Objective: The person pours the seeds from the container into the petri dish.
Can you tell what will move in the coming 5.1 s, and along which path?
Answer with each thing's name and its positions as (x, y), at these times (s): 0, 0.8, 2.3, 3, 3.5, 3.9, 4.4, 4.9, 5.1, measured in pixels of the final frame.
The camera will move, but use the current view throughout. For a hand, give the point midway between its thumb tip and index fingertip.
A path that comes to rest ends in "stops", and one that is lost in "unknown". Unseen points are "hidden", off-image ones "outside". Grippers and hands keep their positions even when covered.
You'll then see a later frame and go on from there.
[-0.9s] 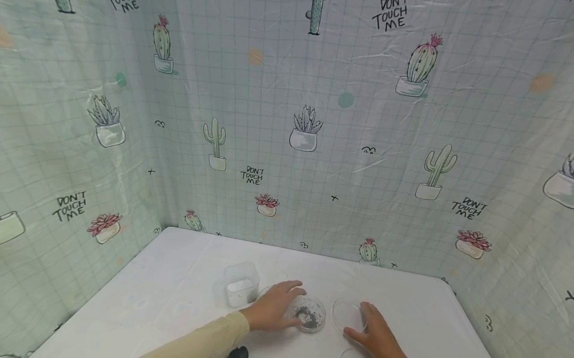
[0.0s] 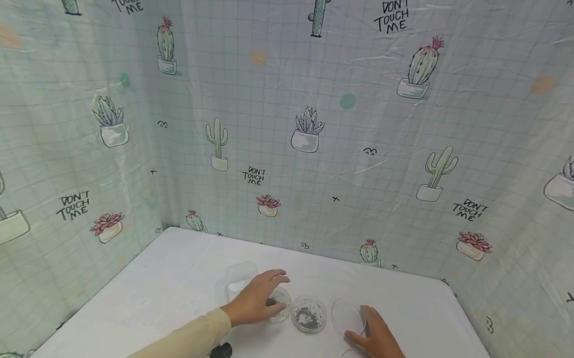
clear plastic container: (240, 280) (240, 280) (244, 283) (244, 282) (243, 283) (244, 282) (249, 278) (257, 274) (261, 273)

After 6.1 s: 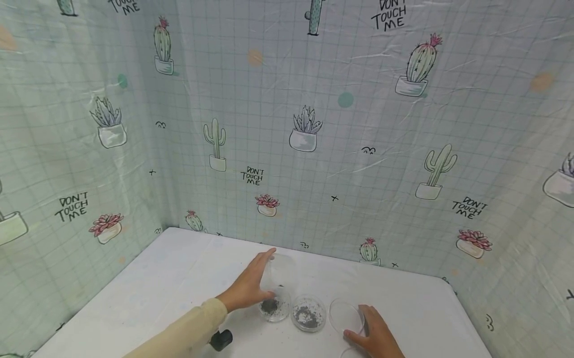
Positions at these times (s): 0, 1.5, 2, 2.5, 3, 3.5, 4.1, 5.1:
clear plastic container: (280, 275) (305, 279) (312, 282) (321, 285) (328, 290) (335, 298) (342, 304) (343, 301)
left hand: (273, 273) (301, 278) (308, 280) (316, 283) (325, 288) (332, 292) (349, 301) (347, 297)

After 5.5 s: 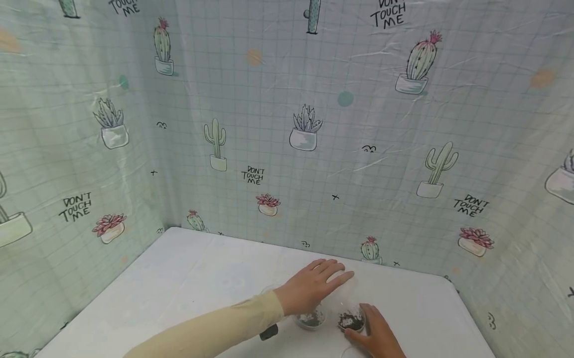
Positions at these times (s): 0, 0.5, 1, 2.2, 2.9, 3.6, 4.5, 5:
clear plastic container: (337, 293) (309, 282) (280, 273) (246, 276) (243, 281) stops
left hand: (337, 287) (310, 278) (278, 269) (240, 273) (241, 278) (266, 276) (293, 286) (303, 295)

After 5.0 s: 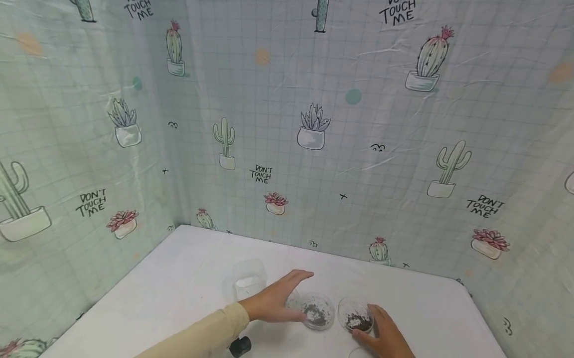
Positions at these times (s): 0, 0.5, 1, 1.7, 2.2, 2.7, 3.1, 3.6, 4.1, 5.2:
left hand: (310, 295) (318, 304) (328, 316) (341, 337) (349, 354) outside outside outside outside outside

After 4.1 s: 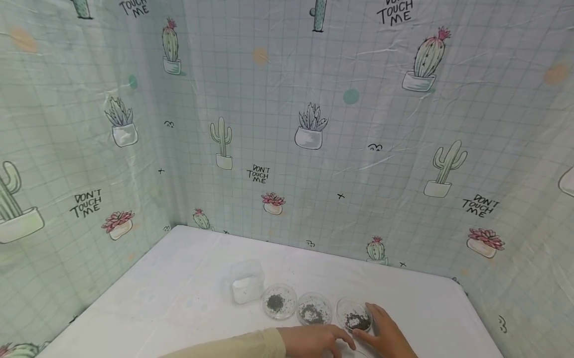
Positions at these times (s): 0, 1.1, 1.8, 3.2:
clear petri dish lid: (361, 354) (360, 353) (356, 327) (361, 320)
left hand: outside outside (350, 334) (359, 323)
right hand: (358, 321) (359, 321) (360, 325) (370, 318)

